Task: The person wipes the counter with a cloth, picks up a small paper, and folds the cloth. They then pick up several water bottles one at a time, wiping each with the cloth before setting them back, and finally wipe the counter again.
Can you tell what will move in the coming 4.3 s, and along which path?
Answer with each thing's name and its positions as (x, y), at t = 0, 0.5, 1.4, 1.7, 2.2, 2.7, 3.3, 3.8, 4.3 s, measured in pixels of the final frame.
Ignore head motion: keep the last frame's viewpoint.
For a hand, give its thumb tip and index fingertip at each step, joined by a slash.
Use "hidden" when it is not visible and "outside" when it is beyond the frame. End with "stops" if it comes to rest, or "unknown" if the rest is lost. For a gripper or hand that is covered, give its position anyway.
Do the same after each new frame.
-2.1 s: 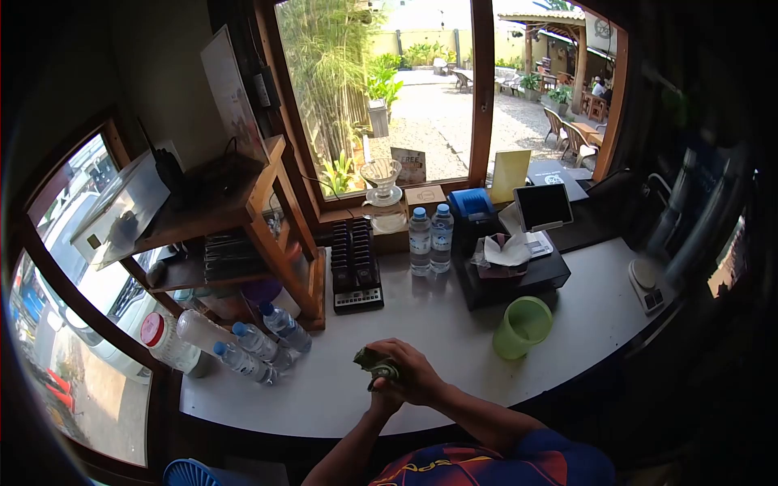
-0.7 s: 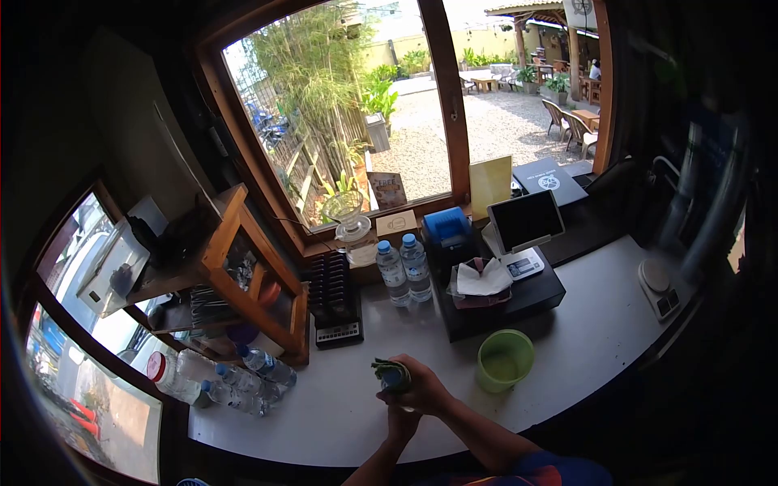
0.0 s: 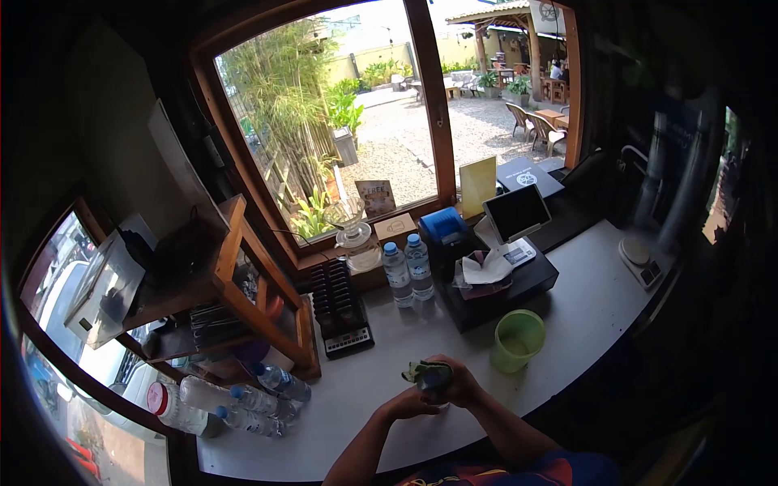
green cloth: (425, 369) (426, 365) (427, 380) (442, 379) (436, 365) (426, 353) stops
water bottle with light blue cap: (433, 382) (442, 379) (427, 400) (434, 401) (407, 362) (372, 279) stops
left hand: (440, 410)/(445, 393) (447, 407)/(435, 380) (431, 416)/(434, 398) (429, 401)/(407, 367) (427, 349)/(409, 336) (378, 254)/(361, 252) (377, 254)/(368, 252) (383, 268)/(353, 257) (319, 427)/(303, 429)
right hand: (421, 398)/(422, 366) (405, 384)/(430, 360) (427, 419)/(423, 382) (431, 416)/(438, 380) (426, 383)/(429, 358) (421, 371)/(417, 348) stops

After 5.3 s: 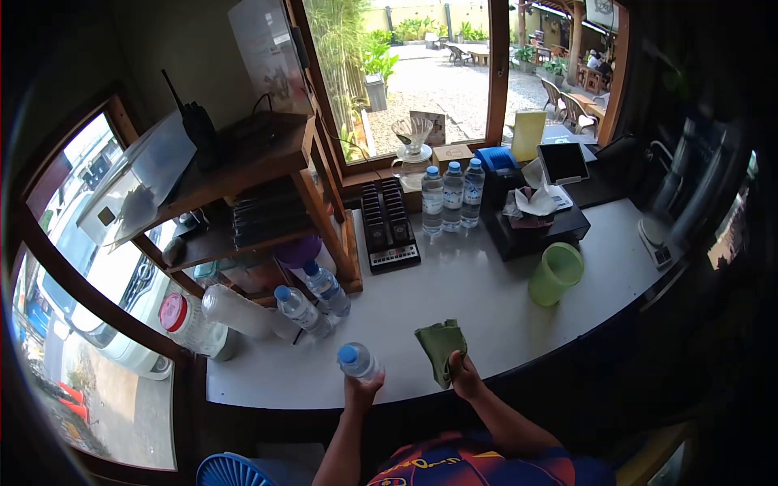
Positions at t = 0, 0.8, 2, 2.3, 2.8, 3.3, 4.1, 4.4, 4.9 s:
green cloth: (441, 347) (485, 262) (497, 254) (485, 251) (498, 262) (499, 259) (498, 275) (504, 273) (498, 282)
water bottle with light blue cap: (359, 362) (483, 281) (486, 276) (484, 268) (496, 284) (494, 282) (493, 295) (497, 291) (488, 293)
left hand: (384, 374)/(363, 359) (484, 320)/(483, 304) (478, 319)/(476, 300) (494, 305)/(486, 285) (494, 310)/(489, 300) (493, 313)/(488, 296) (490, 327)/(488, 310) (491, 325)/(489, 309) (490, 319)/(483, 309)
right hand: (455, 352)/(439, 351) (473, 287)/(480, 261) (482, 288)/(492, 257) (475, 282)/(482, 251) (493, 277)/(491, 260) (501, 291)/(488, 262) (489, 305)/(493, 277) (488, 304)/(499, 271) (487, 314)/(486, 280)

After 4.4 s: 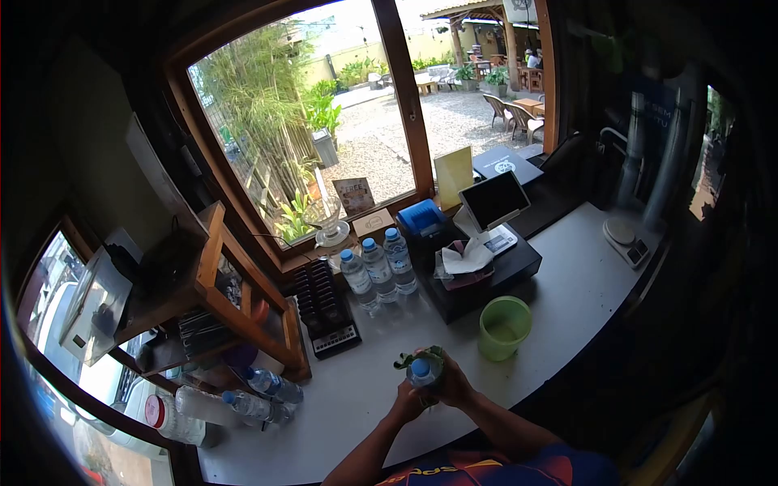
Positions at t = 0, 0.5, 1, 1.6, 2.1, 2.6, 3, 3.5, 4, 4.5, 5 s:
green cloth: (422, 360) (428, 360) (415, 360) (420, 359) (434, 366) (425, 357) (426, 354) (433, 379) (439, 359) (434, 360) (430, 361)
water bottle with light blue cap: (423, 373) (420, 371) (426, 378) (428, 372) (419, 373) (430, 370) (428, 369) (402, 400) (402, 308) (406, 274) (408, 277)
left hand: (437, 396)/(432, 381) (437, 389)/(429, 379) (443, 389)/(436, 381) (446, 390)/(441, 377) (443, 392)/(439, 384) (442, 394)/(436, 377) (439, 396)/(432, 383) (418, 412)/(411, 392) (418, 324)/(398, 311) (419, 291)/(402, 279) (391, 367)/(386, 358)
right hand: (407, 394)/(416, 358) (419, 396)/(416, 360) (409, 380)/(405, 358) (424, 390)/(414, 357) (425, 400)/(417, 363) (423, 390)/(422, 353) (416, 395)/(426, 352) (419, 407)/(421, 375) (421, 372)/(419, 350) (423, 381)/(417, 355) (420, 388)/(418, 361)

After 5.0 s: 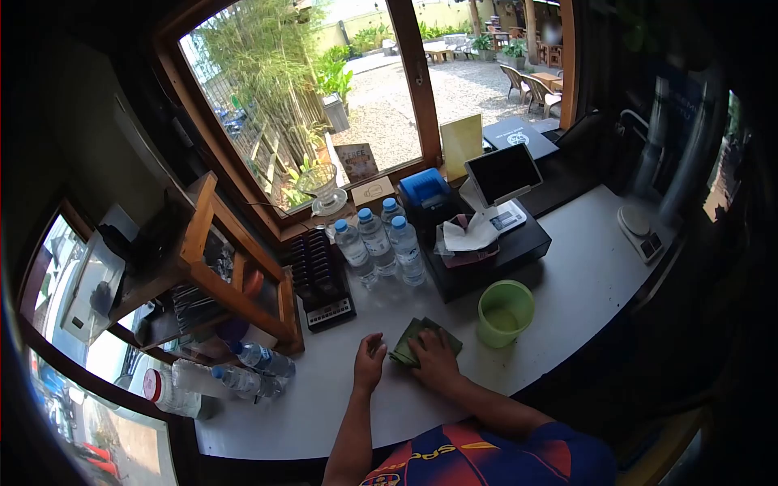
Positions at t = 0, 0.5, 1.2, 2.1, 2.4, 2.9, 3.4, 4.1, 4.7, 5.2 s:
green cloth: (424, 343) (364, 363) (312, 409) (343, 403) (344, 404) (344, 404) (343, 404) (344, 404) (333, 412) (332, 413)
thin black straws: hidden (257, 394) (257, 394) hidden hidden hidden hidden (202, 371) (216, 415) (281, 434)
left hand: (384, 346)/(379, 336) (270, 432)/(273, 430) (237, 427)/(236, 426) (264, 391)/(246, 366) (261, 383)/(248, 365) (240, 370)/(238, 362) (236, 373)/(238, 364) (199, 384)/(202, 381) (221, 430)/(226, 427) (289, 451)/(288, 443)
right hand: (413, 370)/(412, 341) (347, 387)/(345, 364) (296, 434)/(289, 413) (322, 429)/(322, 407) (322, 429)/(321, 407) (322, 429)/(322, 407) (322, 429)/(321, 407) (322, 429)/(322, 407) (311, 439)/(311, 422) (273, 448)/(267, 437)

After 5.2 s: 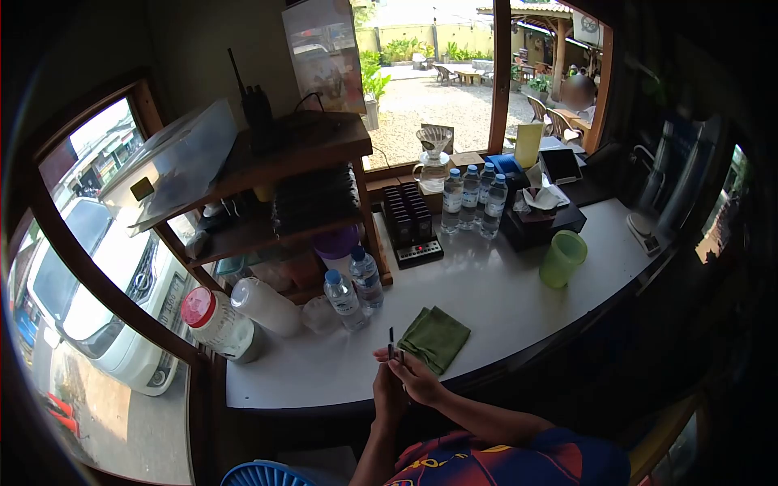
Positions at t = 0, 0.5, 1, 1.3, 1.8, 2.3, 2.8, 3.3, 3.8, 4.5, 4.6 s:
green cloth: (434, 340) (434, 340) (434, 340) (434, 340) (434, 340) (434, 340) (434, 340) (434, 340) (434, 340) (476, 282) (479, 268)
thin black straws: (394, 349) (472, 308) (492, 294) (465, 269) (461, 287) (452, 294) (264, 232) hidden hidden hidden hidden
left hand: (403, 368)/(402, 358) (461, 325)/(453, 304) (490, 301)/(479, 283) (482, 272)/(479, 265) (471, 263)/(476, 275) (462, 283)/(455, 277) (284, 242)/(285, 237) (270, 197)/(271, 185) (277, 190)/(276, 178) (335, 292)/(292, 283) (354, 300)/(305, 293)
right hand: (391, 362)/(378, 353) (464, 304)/(465, 305) (473, 295)/(478, 300) (460, 287)/(458, 281) (454, 308)/(453, 306) (454, 310)/(458, 307) (459, 377)/(450, 374) (443, 399)/(441, 399) (439, 362)/(442, 360) (461, 296)/(470, 278) (463, 277)/(473, 262)

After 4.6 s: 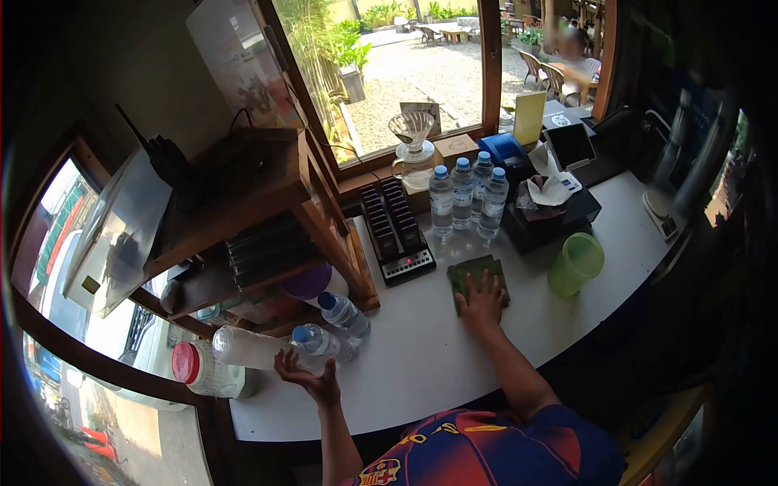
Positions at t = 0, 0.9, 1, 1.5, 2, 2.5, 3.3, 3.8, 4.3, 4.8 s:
green cloth: (478, 283) (465, 291) (471, 312) (457, 308) (482, 323) (492, 334) (507, 308) (508, 296) (510, 292) (519, 282)
water bottle with light blue cap: (441, 200) (441, 200) (441, 200) (441, 200) (441, 200) (441, 200) (441, 200) (441, 200) (443, 189) (454, 236)
water bottle with light blue cap: (320, 344) (389, 357) (400, 356) (446, 326) (475, 331) (475, 335) (468, 246) (460, 216) (476, 206) (476, 206)
left hand: (329, 358)/(277, 353) (407, 356)/(371, 348) (420, 354)/(386, 346) (469, 340)/(454, 319) (483, 357)/(478, 339) (480, 356)/(475, 343) (483, 277)/(460, 256) (480, 241)/(458, 223) (467, 196)/(432, 177) (474, 235)/(435, 221)
right hand: (459, 296)/(470, 275) (465, 311)/(455, 294) (474, 327)/(461, 313) (460, 340)/(454, 290) (471, 363)/(484, 306) (467, 374)/(496, 322) (508, 330)/(499, 302) (509, 316)/(498, 297) (513, 313)/(502, 294) (520, 294)/(517, 280)

